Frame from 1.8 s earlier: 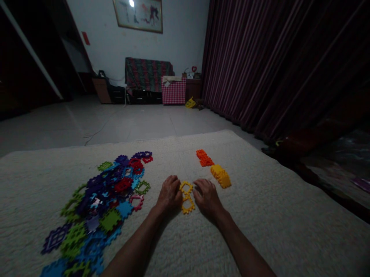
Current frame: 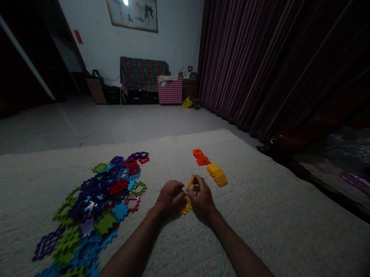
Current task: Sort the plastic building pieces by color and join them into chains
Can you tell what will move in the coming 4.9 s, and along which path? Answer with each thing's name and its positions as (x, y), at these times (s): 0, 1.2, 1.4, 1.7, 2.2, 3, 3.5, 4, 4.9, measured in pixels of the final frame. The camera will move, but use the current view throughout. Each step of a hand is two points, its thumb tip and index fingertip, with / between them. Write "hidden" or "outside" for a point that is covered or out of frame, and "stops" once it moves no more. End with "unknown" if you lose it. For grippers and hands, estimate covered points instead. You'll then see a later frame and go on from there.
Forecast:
yellow plastic frame piece: (192, 183) (215, 170) hidden hidden hidden hidden hidden hidden hidden
yellow plastic frame piece: (186, 206) (186, 206) (186, 206) (184, 205) (190, 197) (192, 198) (193, 197) (224, 182) (223, 182)
left hand: (182, 192)/(183, 190) (174, 183)/(177, 181) (172, 181)/(174, 179) (173, 184)/(177, 181) (170, 194)/(174, 193) (171, 192)/(175, 193) (171, 187)/(174, 186) stops
right hand: (190, 188)/(192, 177) (209, 183)/(210, 174) (191, 193)/(189, 187) (183, 210)/(182, 196) (192, 197)/(188, 191) (188, 200)/(195, 189) (191, 201)/(194, 186) (221, 182)/(230, 172) (218, 184)/(228, 173)

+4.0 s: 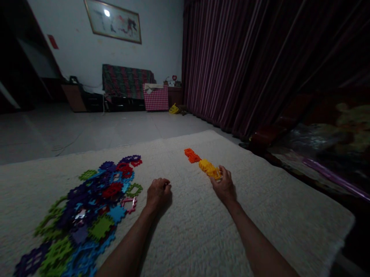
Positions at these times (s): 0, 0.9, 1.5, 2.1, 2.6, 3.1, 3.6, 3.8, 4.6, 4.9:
pile of multicolored plastic pieces: (91, 209) (91, 209) (91, 209) (91, 209) (91, 209) (91, 209) (91, 209) (91, 209) (112, 210) (118, 208)
left hand: (167, 185)/(169, 184) (167, 185)/(169, 184) (167, 185)/(169, 184) (167, 185)/(169, 182) (167, 184)/(169, 181) (156, 181)/(159, 175) (47, 194)/(51, 187) (31, 205)/(36, 198) (88, 187)/(91, 182) (105, 173)/(110, 171)
right hand: (212, 174)/(219, 164) (210, 177)/(217, 166) (210, 176)/(217, 166) (198, 184)/(194, 175) (195, 185)/(193, 184) (195, 184)/(194, 183) (193, 181)/(192, 180) (179, 184)/(178, 179) (170, 190)/(167, 188) (170, 190)/(167, 189)

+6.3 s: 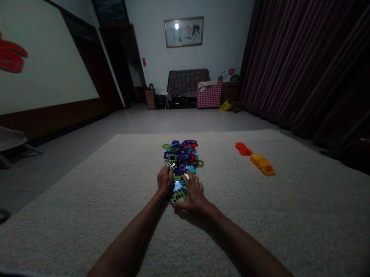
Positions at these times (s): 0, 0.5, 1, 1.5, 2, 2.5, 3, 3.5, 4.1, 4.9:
pile of multicolored plastic pieces: (182, 164) (184, 162) (188, 161) (186, 155) (188, 160) (187, 161) (187, 160) (187, 158) stops
left hand: (170, 171)/(171, 167) (176, 170)/(177, 168) (182, 168)/(181, 164) (191, 155)/(191, 153) (182, 160)/(183, 157) (180, 170)/(184, 167) (179, 171)/(183, 167) (186, 171)/(188, 166) (188, 172)/(191, 167) (189, 172)/(193, 168)
right hand: (177, 205)/(181, 175) (185, 194)/(184, 175) (197, 190)/(194, 172) (195, 174)/(194, 161) (200, 171)/(199, 162) (187, 208)/(186, 180) (189, 193)/(189, 176) (194, 187)/(198, 171) (194, 187)/(201, 172) (194, 187)/(198, 171)

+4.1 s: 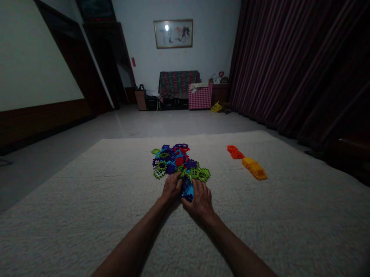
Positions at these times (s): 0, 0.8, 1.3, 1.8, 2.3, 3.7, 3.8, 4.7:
right hand: (185, 197)/(192, 180) (185, 197)/(189, 179) (185, 196)/(187, 177) (186, 194)/(188, 176) (186, 193)/(188, 176) (185, 193)/(187, 175) (185, 193)/(187, 175) (181, 189)/(181, 172)

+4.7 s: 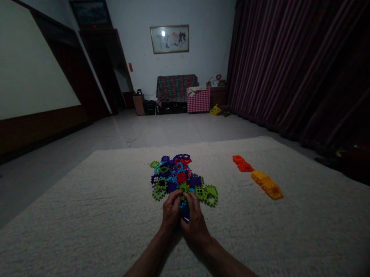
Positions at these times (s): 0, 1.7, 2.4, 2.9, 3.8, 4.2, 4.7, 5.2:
pile of multicolored plastic pieces: (179, 180) (185, 175) (189, 179) (191, 180) stops
right hand: (184, 215)/(184, 194) (206, 175)/(203, 176) (221, 170)/(217, 172) (218, 170)/(215, 173) (219, 170)/(215, 173) (218, 170)/(215, 173) (217, 171)/(214, 173) (214, 178)/(209, 172)

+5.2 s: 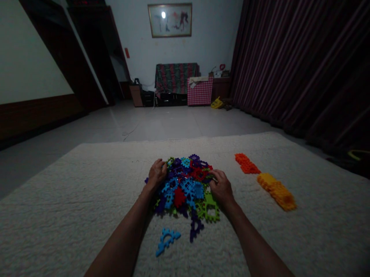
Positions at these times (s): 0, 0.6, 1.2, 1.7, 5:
green plastic frame piece: (170, 163) (183, 168) (199, 173) (224, 175) (229, 183)
left hand: (165, 165)/(168, 165) (180, 167)/(181, 173) (190, 172)/(193, 177) (161, 163)/(162, 160) unknown
right hand: (213, 181)/(207, 173) (210, 181)/(206, 177) (204, 172)/(202, 169) (228, 171)/(226, 169) (219, 194)/(217, 187)

